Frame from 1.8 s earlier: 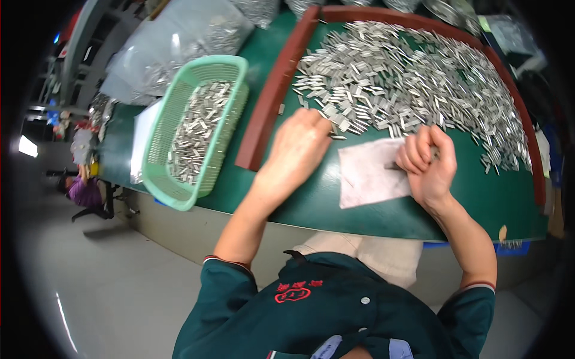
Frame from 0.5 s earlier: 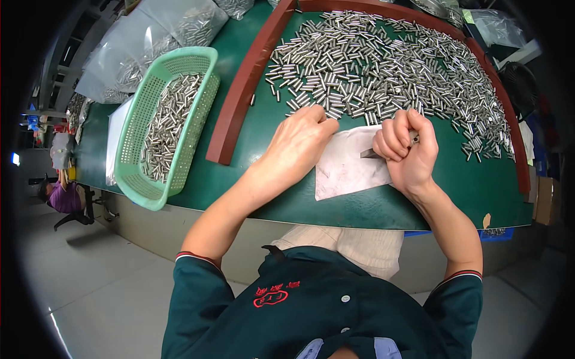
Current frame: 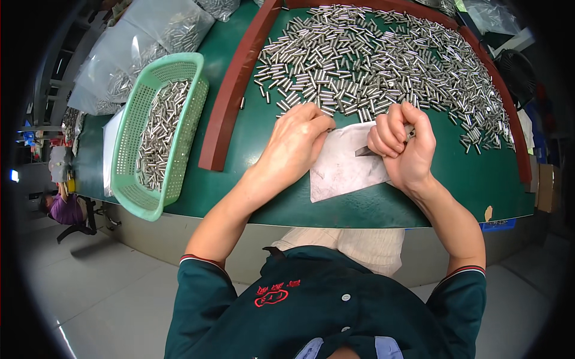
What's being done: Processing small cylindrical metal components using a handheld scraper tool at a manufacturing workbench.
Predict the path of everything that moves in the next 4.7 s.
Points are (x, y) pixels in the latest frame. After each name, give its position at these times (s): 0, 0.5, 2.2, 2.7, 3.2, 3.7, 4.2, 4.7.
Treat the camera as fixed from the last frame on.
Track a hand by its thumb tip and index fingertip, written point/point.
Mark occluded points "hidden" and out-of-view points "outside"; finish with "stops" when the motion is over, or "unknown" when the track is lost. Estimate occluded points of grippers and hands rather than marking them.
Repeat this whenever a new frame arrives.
handheld metal scraper tool: (385, 143) (384, 143) (392, 150) (388, 152) (384, 154) (380, 156) (404, 142) (399, 138)
small metal cylinder: hidden hidden (349, 162) (349, 162) (349, 161) (352, 162) (349, 152) (332, 117)
left hand: (321, 133)/(327, 125) (320, 133)/(325, 126) (341, 167)/(342, 162) (340, 167)/(342, 162) (342, 165)/(343, 160) (345, 165)/(343, 159) (339, 152)/(338, 149) (325, 116)/(335, 114)

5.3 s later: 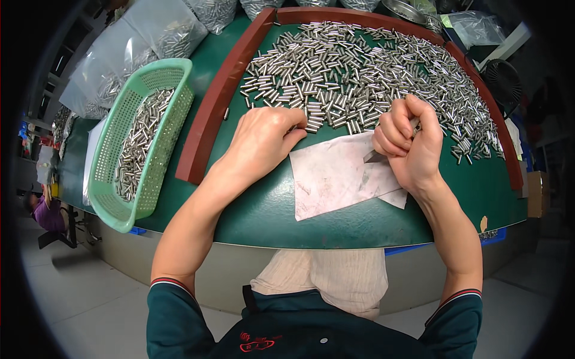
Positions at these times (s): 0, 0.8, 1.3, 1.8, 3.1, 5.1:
handheld metal scraper tool: (392, 144) (395, 152) (387, 155) (387, 155) (381, 155) (381, 153)
left hand: (298, 134)/(297, 126) (332, 168)/(327, 164) (334, 167)/(332, 164) (333, 166)/(331, 164) (337, 166)/(330, 163) (316, 129)/(313, 124)
right hand: (406, 100)/(410, 133) (421, 112)/(411, 150) (411, 118)/(402, 153) (412, 115)/(402, 152) (400, 115)/(393, 151) (402, 112)/(396, 147)

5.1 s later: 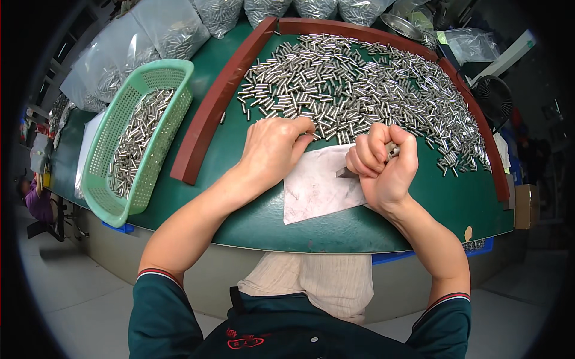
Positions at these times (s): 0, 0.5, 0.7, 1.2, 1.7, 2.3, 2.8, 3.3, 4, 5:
small metal cylinder: hidden hidden hidden hidden (332, 175) (333, 176) (333, 175) (333, 175) (334, 175) (328, 139)
left hand: (308, 138)/(306, 132) (303, 137)/(299, 135) (301, 137)/(294, 136) (303, 136)/(300, 133) (324, 177)/(323, 174) (323, 177)/(320, 174) (326, 176)/(321, 174) (325, 176)/(321, 174) (324, 175)/(323, 172) (323, 138)/(330, 138)
right hand: (390, 125)/(383, 157) (392, 123)/(383, 156) (392, 123)/(383, 155) (392, 122)/(384, 155) (399, 124)/(390, 160) stops

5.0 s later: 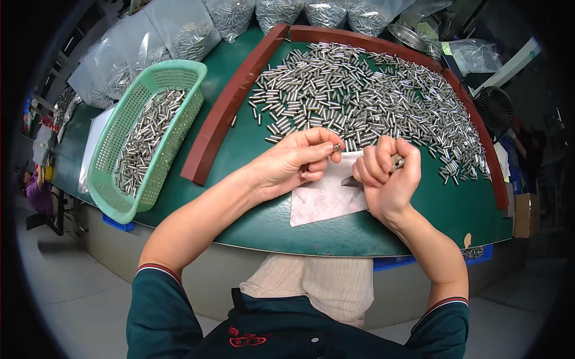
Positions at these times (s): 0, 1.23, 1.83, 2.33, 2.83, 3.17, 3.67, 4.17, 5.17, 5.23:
small metal cylinder: hidden (328, 141) (336, 152) (342, 161) (335, 188) (334, 188) (334, 188) (333, 188) hidden hidden
left hand: (331, 146)/(339, 147) (321, 129)/(323, 134) unknown

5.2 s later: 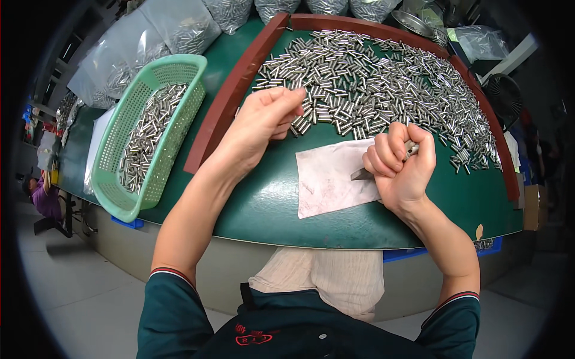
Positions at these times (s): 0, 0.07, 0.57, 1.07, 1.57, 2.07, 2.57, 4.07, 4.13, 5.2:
left hand: (299, 93)/(296, 114) (310, 103)/(300, 118) (306, 130)/(296, 123) (319, 143)/(308, 137) (317, 132)/(302, 130) (313, 128)/(300, 125) (318, 130)/(303, 125) unknown

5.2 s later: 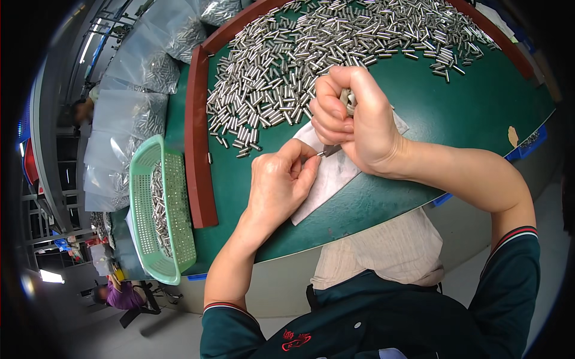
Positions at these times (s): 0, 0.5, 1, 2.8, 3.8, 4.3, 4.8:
small metal cylinder: hidden hidden hidden hidden (298, 140) (323, 154) (323, 155)
left hand: (312, 160)/(306, 160) (313, 161)/(307, 162) (312, 156)/(307, 159) (262, 141)/(249, 146) (294, 148)/(291, 148) (316, 161)/(309, 160) (315, 162)/(309, 161)

